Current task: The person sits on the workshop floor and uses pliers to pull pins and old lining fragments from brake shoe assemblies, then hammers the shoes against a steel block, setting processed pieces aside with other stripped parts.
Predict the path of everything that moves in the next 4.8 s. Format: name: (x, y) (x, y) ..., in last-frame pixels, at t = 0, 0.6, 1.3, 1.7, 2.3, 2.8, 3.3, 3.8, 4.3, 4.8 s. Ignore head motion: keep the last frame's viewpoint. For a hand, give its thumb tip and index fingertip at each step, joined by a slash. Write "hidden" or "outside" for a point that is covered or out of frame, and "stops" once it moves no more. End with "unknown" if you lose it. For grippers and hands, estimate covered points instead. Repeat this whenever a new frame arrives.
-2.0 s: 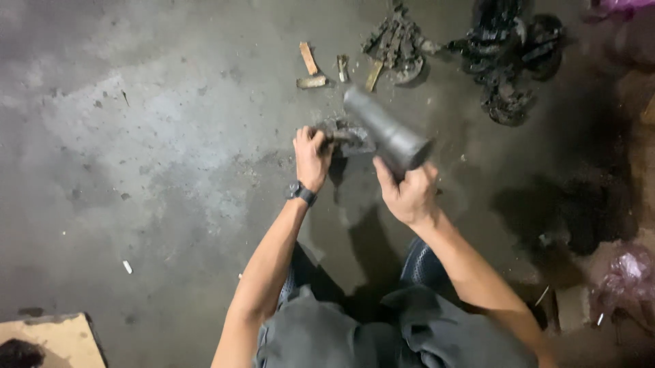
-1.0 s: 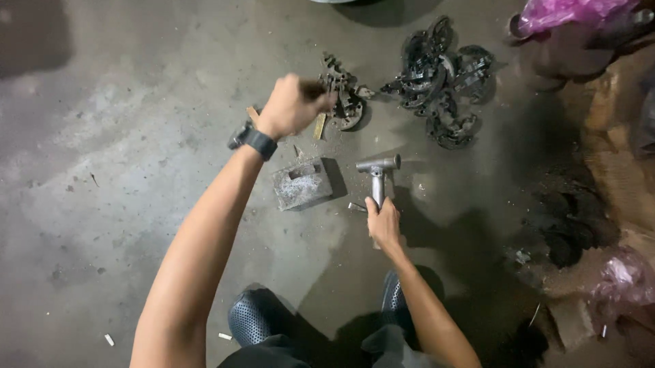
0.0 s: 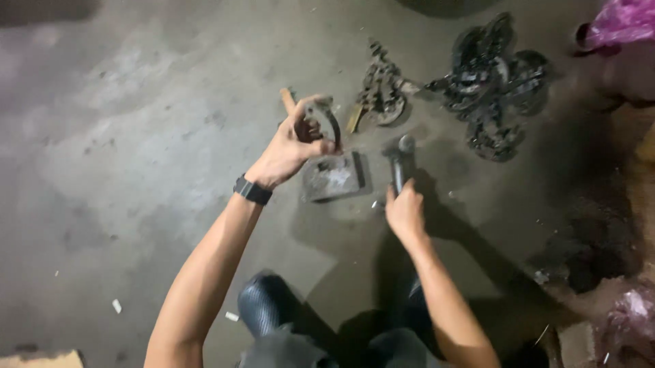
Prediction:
steel hammer: (399, 164) (360, 140) (372, 173) (378, 152) (384, 187) (362, 191) (369, 188) (358, 187) (368, 189) (370, 168)
curved metal brake shoe: (325, 121) (303, 184) (310, 178) (313, 181) (315, 180) (317, 179) (316, 176) (313, 180) (308, 181) (297, 177)
left hand: (332, 144)/(328, 105) (311, 173)/(305, 169) (318, 176)/(309, 170) (319, 179)/(309, 172) (317, 178)/(306, 170) (315, 178)/(304, 175) (315, 177)/(301, 175) (313, 181)/(301, 178) (312, 182)/(298, 181) (308, 186)/(312, 178)
right hand: (391, 188)/(409, 183) (356, 172)/(367, 175) (352, 199)/(367, 208) (354, 196)/(370, 190) (362, 199)/(368, 204) (348, 205)/(359, 206) (358, 202)/(366, 212) (352, 201)/(365, 198) (359, 204)/(370, 205) (362, 208)/(368, 212)

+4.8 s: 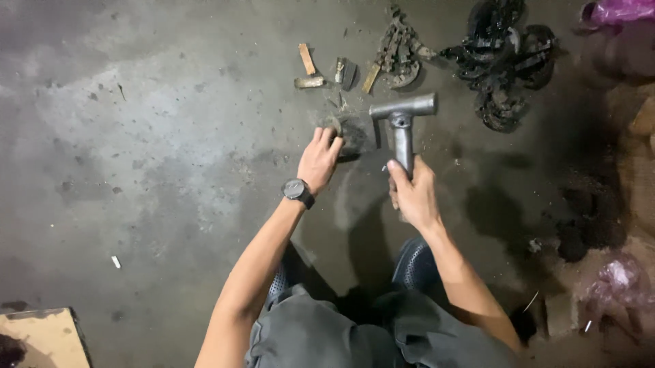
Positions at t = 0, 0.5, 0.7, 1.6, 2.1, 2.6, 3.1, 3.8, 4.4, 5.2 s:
steel hammer: (402, 127) (382, 146) (434, 152) (407, 120) (378, 131) (391, 138) (390, 144) (375, 129) (376, 139) (456, 143)
curved metal brake shoe: (333, 129) (340, 140) (340, 137) (338, 138) (339, 135) (338, 140) (341, 137) (350, 134) (344, 132) (326, 144)
left hand: (331, 149)/(336, 140) (343, 158)/(337, 146) (342, 158)/(338, 145) (342, 157)/(336, 144) (342, 156)/(337, 144) (340, 158)/(334, 144) (325, 137)/(327, 148) (339, 143)/(330, 136) (340, 148)/(330, 141) (320, 165)/(314, 117)
right hand: (391, 166)/(395, 171) (382, 181)/(391, 185) (399, 171)/(410, 169) (390, 161)/(398, 161) (370, 168)/(382, 163) (383, 167)/(395, 171) (387, 174)/(395, 181) (376, 161)/(389, 160) (384, 165)/(398, 164) (422, 158)/(432, 147)

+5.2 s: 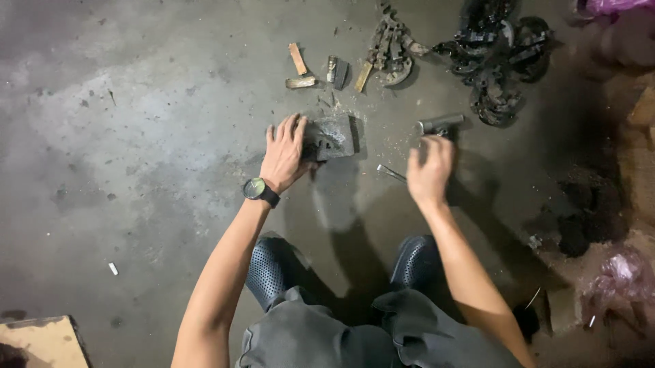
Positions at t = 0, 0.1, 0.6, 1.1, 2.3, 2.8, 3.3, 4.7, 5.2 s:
steel hammer: (442, 135) (443, 139) (443, 139) (443, 139) (438, 139) (438, 133) (433, 132) (447, 109) (446, 126)
curved metal brake shoe: (316, 143) (316, 143) (364, 159) (423, 142) (349, 140) (350, 144) (348, 144) (349, 140) hidden
thin steel chisel: (392, 173) (392, 173) (387, 183) (383, 190) (365, 106) (367, 113) (366, 112) (365, 115) (377, 120)
left hand: (312, 164)/(303, 116) (304, 158)/(310, 126) (355, 175)/(362, 160) (387, 199)/(385, 193) (354, 117)/(360, 108) (354, 123)/(360, 114) (355, 123)/(357, 116) (352, 127)/(357, 119) (360, 131)/(361, 124)
right hand: (413, 153)/(423, 141) (386, 151)/(391, 140) (374, 145)/(370, 148) (415, 152)/(426, 141) (422, 161)/(440, 151) (411, 157)/(418, 137) (401, 160)/(422, 124) (399, 144)/(414, 108) (405, 158)/(423, 124)

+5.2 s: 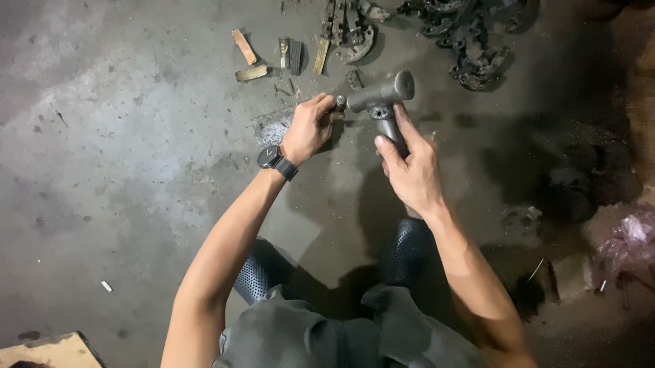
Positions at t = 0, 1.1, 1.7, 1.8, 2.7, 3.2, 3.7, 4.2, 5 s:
steel hammer: (384, 112) (392, 115) (401, 106) (416, 106) (412, 127) (406, 131) (406, 131) (406, 131) (426, 128)
curved metal brake shoe: hidden hidden hidden hidden (336, 128) (328, 141) (332, 135) (323, 123) (332, 139)
thin steel chisel: (339, 104) (348, 110) (351, 106) (344, 99) (331, 190) (331, 190) (331, 190) (342, 180) (354, 103)
left hand: (333, 115)/(333, 108) (333, 124)/(350, 102) (336, 120)/(343, 110) (337, 117)/(340, 107) (324, 131)/(333, 115) (321, 155)/(312, 131) (331, 162)/(322, 146) (328, 192)/(330, 182) (337, 116)/(347, 107)
right hand: (378, 142)/(394, 101) (384, 144)/(402, 104) (394, 134)/(409, 97) (403, 133)/(424, 97) (408, 136)/(420, 131) (380, 133)/(378, 124) (336, 143)/(337, 138) (323, 120)/(330, 115) (409, 155)/(425, 137)

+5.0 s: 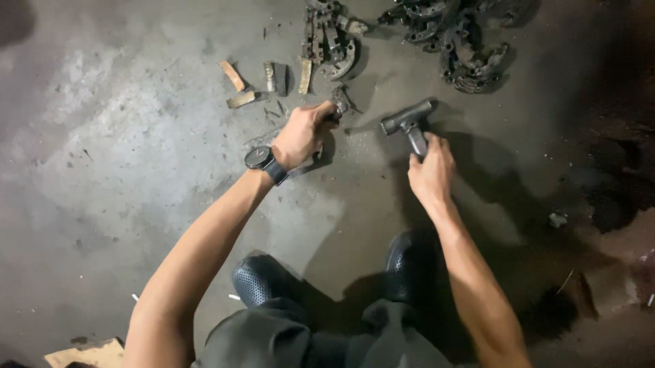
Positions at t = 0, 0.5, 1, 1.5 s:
steel hammer: (412, 131) (409, 112) (401, 97) (411, 130)
curved metal brake shoe: (318, 149) (317, 150) (316, 134) (315, 120)
thin steel chisel: (337, 110) (344, 113) (339, 116) (340, 183)
left hand: (322, 125)/(330, 115) (324, 127)/(336, 116) (323, 139)/(334, 118) (327, 147)/(318, 138)
right hand: (410, 156)/(426, 135) (400, 150)/(411, 115) (394, 134)/(413, 99) (413, 151)/(427, 131)

